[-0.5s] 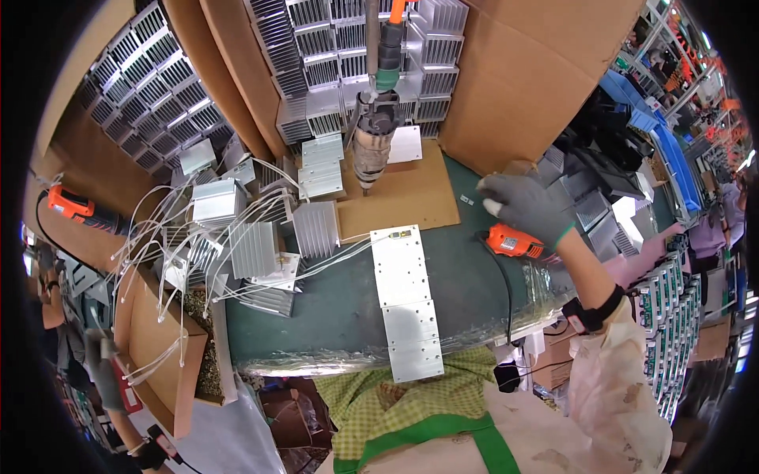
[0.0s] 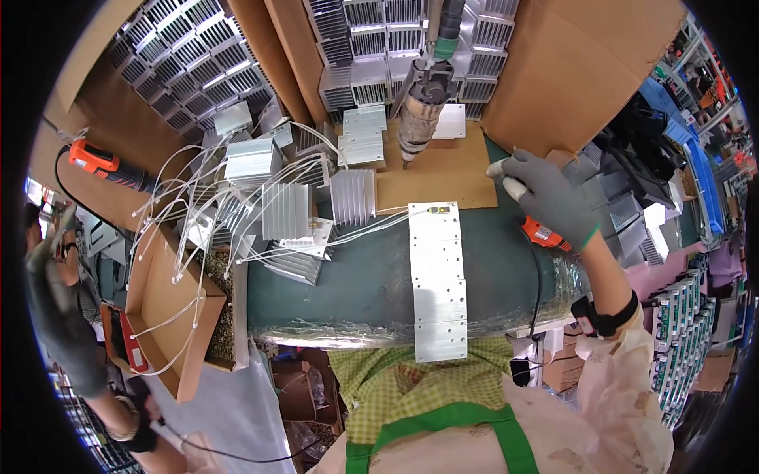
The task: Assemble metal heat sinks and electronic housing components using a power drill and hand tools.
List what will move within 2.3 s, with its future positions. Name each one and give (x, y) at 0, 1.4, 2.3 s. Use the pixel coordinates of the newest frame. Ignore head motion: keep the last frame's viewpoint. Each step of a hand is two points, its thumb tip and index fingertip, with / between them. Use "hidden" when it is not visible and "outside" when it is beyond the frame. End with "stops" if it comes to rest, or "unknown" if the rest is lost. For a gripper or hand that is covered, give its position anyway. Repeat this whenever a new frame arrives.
left hand: (54, 287)/(43, 255) (408, 259)/(408, 248) (432, 257)/(438, 246)
right hand: (506, 184)/(497, 168) (455, 264)/(455, 250) (563, 255)/(577, 214)

